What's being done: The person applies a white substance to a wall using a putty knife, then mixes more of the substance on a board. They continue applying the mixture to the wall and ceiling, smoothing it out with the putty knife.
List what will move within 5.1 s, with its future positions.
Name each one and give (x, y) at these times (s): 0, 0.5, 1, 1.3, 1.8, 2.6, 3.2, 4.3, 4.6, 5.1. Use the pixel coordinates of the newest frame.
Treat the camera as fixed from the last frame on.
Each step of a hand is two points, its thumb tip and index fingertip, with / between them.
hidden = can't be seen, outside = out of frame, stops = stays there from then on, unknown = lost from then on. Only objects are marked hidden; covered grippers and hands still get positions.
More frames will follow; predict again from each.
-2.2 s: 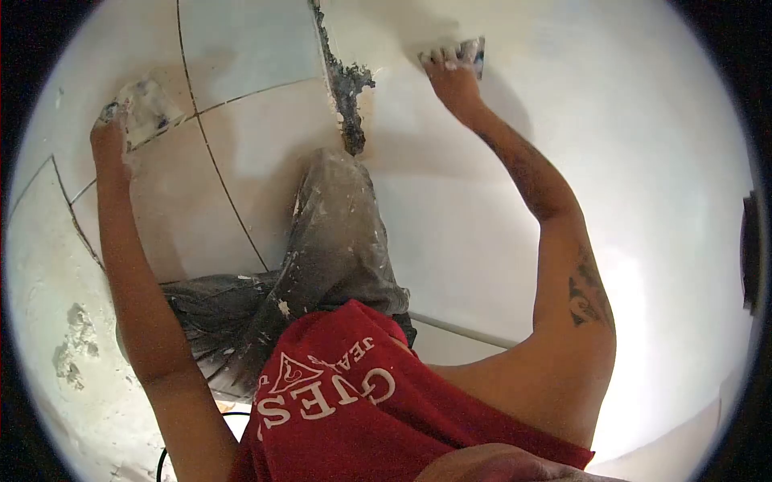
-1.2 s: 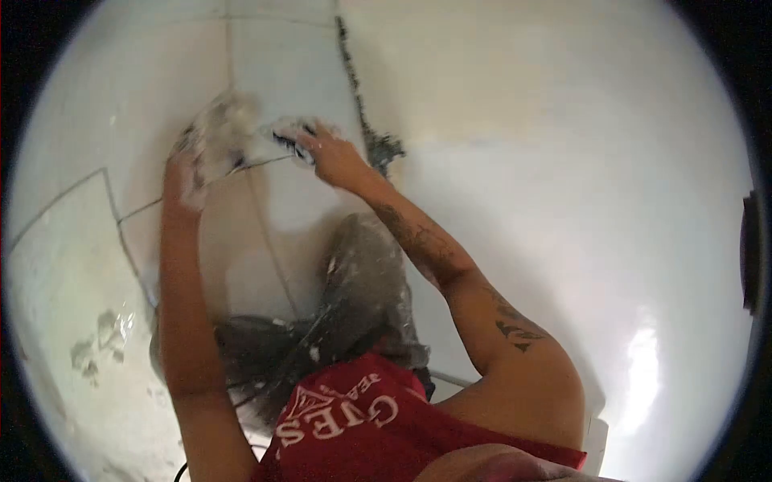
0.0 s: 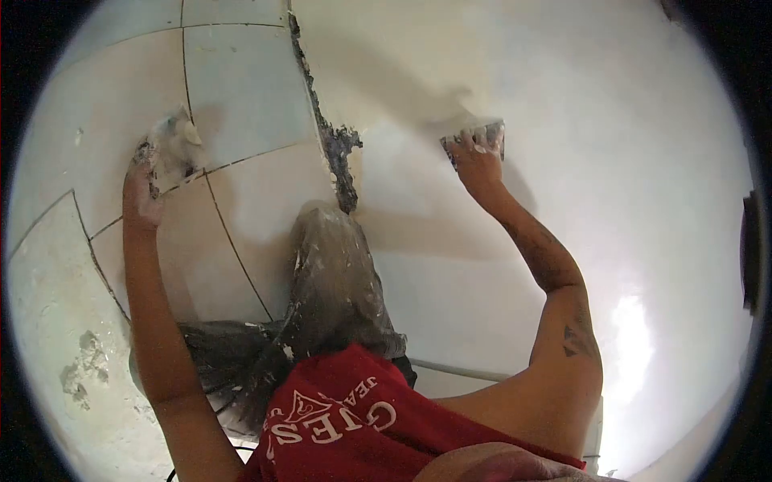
silver metal putty scraper: (172, 149) (165, 148) (167, 155) (170, 154) (186, 151) (168, 166) (174, 165) (173, 167) (163, 166) (169, 168)
dark blue steel putty scraper: (478, 140) (379, 5) (411, 66) (431, 159) (234, 133) (211, 168) outside (530, 101) outside (489, 42)
left hand: (151, 148)/(160, 138) (140, 156)/(143, 148) (145, 159)/(150, 153) (158, 159)/(160, 147) (173, 157)/(170, 147) (154, 157)/(150, 153) (156, 152)/(157, 159) (157, 159)/(156, 157) (141, 159)/(139, 161) (151, 161)/(147, 166)
right hand: (461, 154)/(449, 137) (361, 15)/(354, 7) (392, 80)/(384, 66) (417, 173)/(409, 157) (237, 162)/(231, 121) (237, 180)/(200, 170) outside (515, 108)/(506, 95) outside (476, 54)/(459, 38)

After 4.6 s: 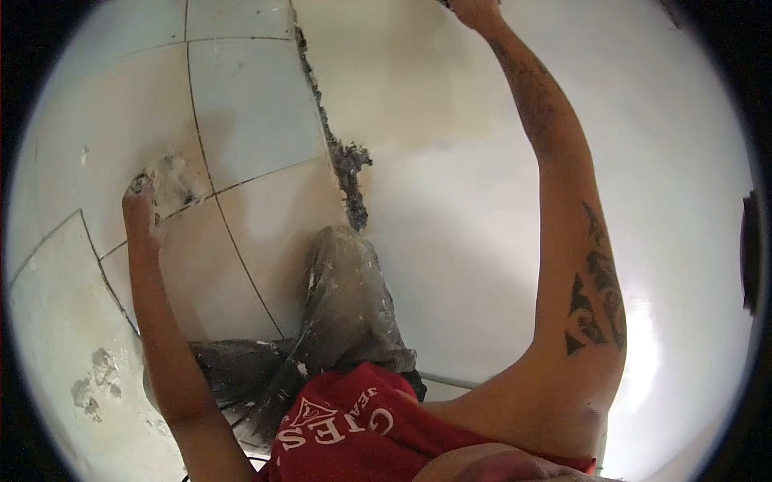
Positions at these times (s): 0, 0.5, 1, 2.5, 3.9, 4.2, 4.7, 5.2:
silver metal putty scraper: (170, 184) (176, 187) (179, 179) (157, 461) stops
dark blue steel putty scraper: (452, 4) (495, 58) (481, 186) (93, 370) (113, 403) (87, 398) (81, 340) (102, 405)
left hand: (148, 179)/(145, 179) (158, 181)/(154, 184) (163, 174)/(166, 168) (156, 477)/(150, 464) (156, 475)/(157, 470) stops
right hand: outside (482, 71)/(466, 54) (477, 202)/(463, 177) (98, 361)/(85, 372) (109, 393)/(109, 405) (89, 380)/(82, 395) (71, 341)/(63, 326) (99, 401)/(92, 394)

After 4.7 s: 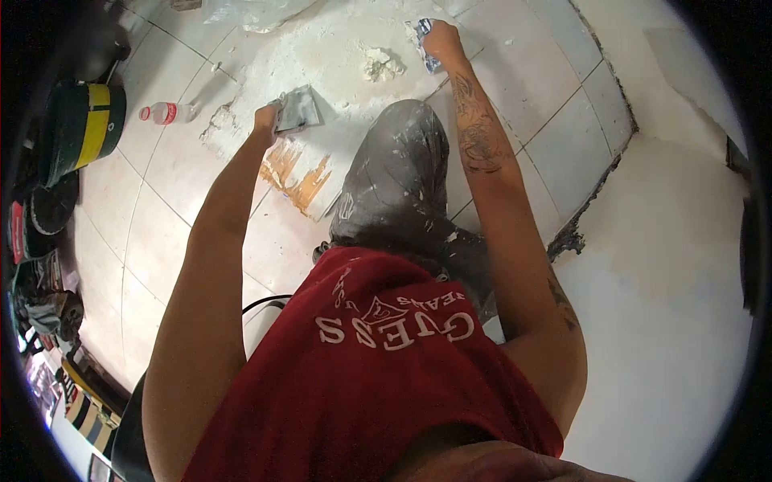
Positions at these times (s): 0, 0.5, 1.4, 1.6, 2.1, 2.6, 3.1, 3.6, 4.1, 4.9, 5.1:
silver metal putty scraper: (297, 108) (298, 108) (296, 107) (297, 108) (296, 108) (296, 109) (297, 108) (296, 107) (296, 107) (298, 106) (370, 77)
dark blue steel putty scraper: (427, 43) (372, 54) (368, 51) (372, 14) (364, 63) (360, 31) (366, 38) (361, 32) (364, 23) (448, 16) (589, 104)
left hand: (281, 103)/(284, 106) (281, 103)/(285, 104) (281, 101)/(284, 106) (281, 99)/(283, 106) (281, 98)/(284, 106) (281, 100)/(284, 107) (283, 101)/(285, 105) (281, 100)/(285, 105) (281, 100)/(285, 103) (284, 96)/(296, 91) (355, 64)/(376, 53)
right hand: (430, 34)/(433, 30) (379, 51)/(379, 47) (367, 22)/(375, 22) (369, 7)/outside (380, 65)/(367, 61) (372, 22)/(360, 16) (372, 49)/(370, 45) (369, 26)/(358, 21) (369, 20)/(359, 16) (449, 14)/outside (594, 114)/(602, 89)

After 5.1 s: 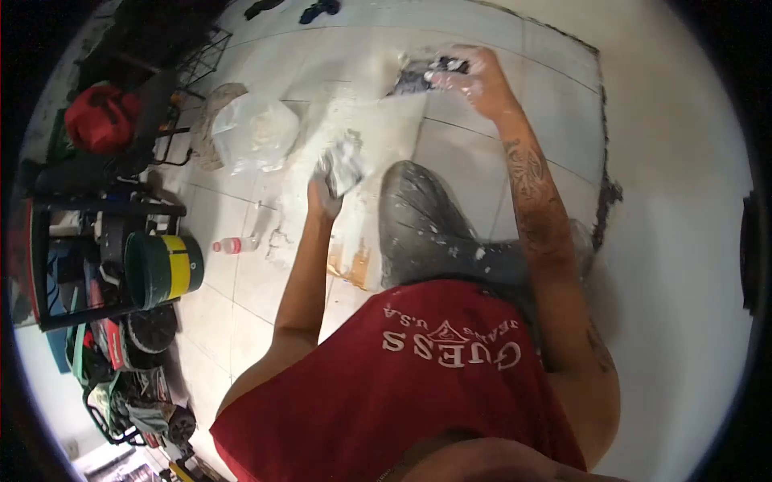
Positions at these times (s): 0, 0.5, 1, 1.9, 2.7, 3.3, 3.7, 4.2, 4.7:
silver metal putty scraper: (341, 165) (544, 131) (564, 160) (546, 150) (510, 135) (501, 134) (494, 126) (484, 116) (335, 177)
dark blue steel putty scraper: (426, 75) (628, 167) (600, 164) (603, 171) (420, 119) (363, 141) (346, 127) (341, 109) (372, 123)
left hand: (327, 162)/(336, 148) (521, 118)/(530, 110) (553, 143)/(557, 132) (533, 141)/(535, 129) (497, 136)/(501, 135) (492, 136)/(494, 138) (490, 131)/(492, 133) (472, 127)/(474, 130) (327, 175)/(326, 172)
right hand: (431, 77)/(426, 58) (623, 179)/(632, 154) (600, 191)/(596, 163) (595, 196)/(613, 169) (438, 126)/(421, 116) (359, 152)/(354, 158) (351, 121)/(340, 128) (343, 105)/(333, 102) (382, 124)/(378, 122)

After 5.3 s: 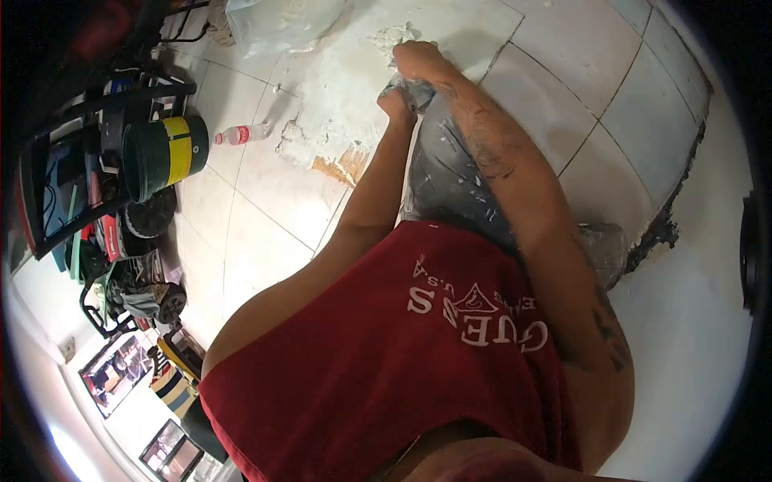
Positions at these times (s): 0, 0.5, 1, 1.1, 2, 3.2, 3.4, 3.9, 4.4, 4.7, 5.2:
silver metal putty scraper: (413, 92) (395, 46) (388, 19) (384, 19) (433, 23) (494, 54) (499, 53) (539, 72) (651, 103) (614, 111) (602, 104)
dark blue steel putty scraper: (402, 58) outside (443, 14) (443, 7) (470, 33) (589, 54) (624, 71) (611, 108) (625, 172) (629, 211) (668, 169)
left hand: (400, 88)/(398, 86) (373, 41)/(384, 28) (359, 15)/(370, 2) (357, 15)/(367, 2) (423, 39)/(421, 26) (463, 39)/(475, 26) (468, 37)/(480, 25) (519, 50)/(537, 47) (647, 112)/(654, 92) (618, 96)/(623, 99) (602, 85)/(602, 88)
right hand: (409, 62)/(406, 60) (429, 3)/outside (456, 32)/(436, 2) (456, 24)/outside (481, 23)/(475, 21) (602, 76)/(612, 53) (634, 96)/(653, 65) (613, 143)/(617, 83) (617, 195)/(624, 184) (636, 231)/(633, 221) (668, 183)/(689, 169)

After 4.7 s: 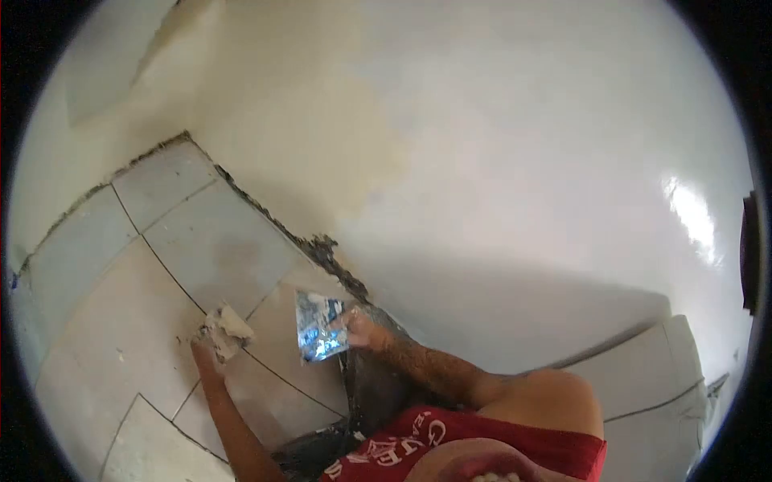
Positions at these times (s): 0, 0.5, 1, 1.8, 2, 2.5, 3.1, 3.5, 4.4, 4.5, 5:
silver metal putty scraper: (226, 333) (218, 337) (212, 337) (201, 325) (209, 324) (206, 336) (223, 336) (233, 329) (241, 332) stops
dark blue steel putty scraper: (322, 325) (279, 291) (258, 301) (224, 340) (232, 347) (265, 337) outside outside outside outside outside
left hand: (209, 325)/(210, 316) (199, 334)/(201, 331) (193, 335)/(196, 331) (191, 336)/(186, 329) (201, 344)/(195, 338) (192, 344)/(192, 341) (198, 337)/(202, 339) (205, 324)/(207, 328) (214, 326)/(217, 331) stops
right hand: (339, 316)/(330, 320) (292, 291)/(274, 260) (282, 313)/(241, 301) (247, 333)/(214, 340) (249, 335)/(223, 346) (280, 298)/(263, 302) outside outside outside outside outside

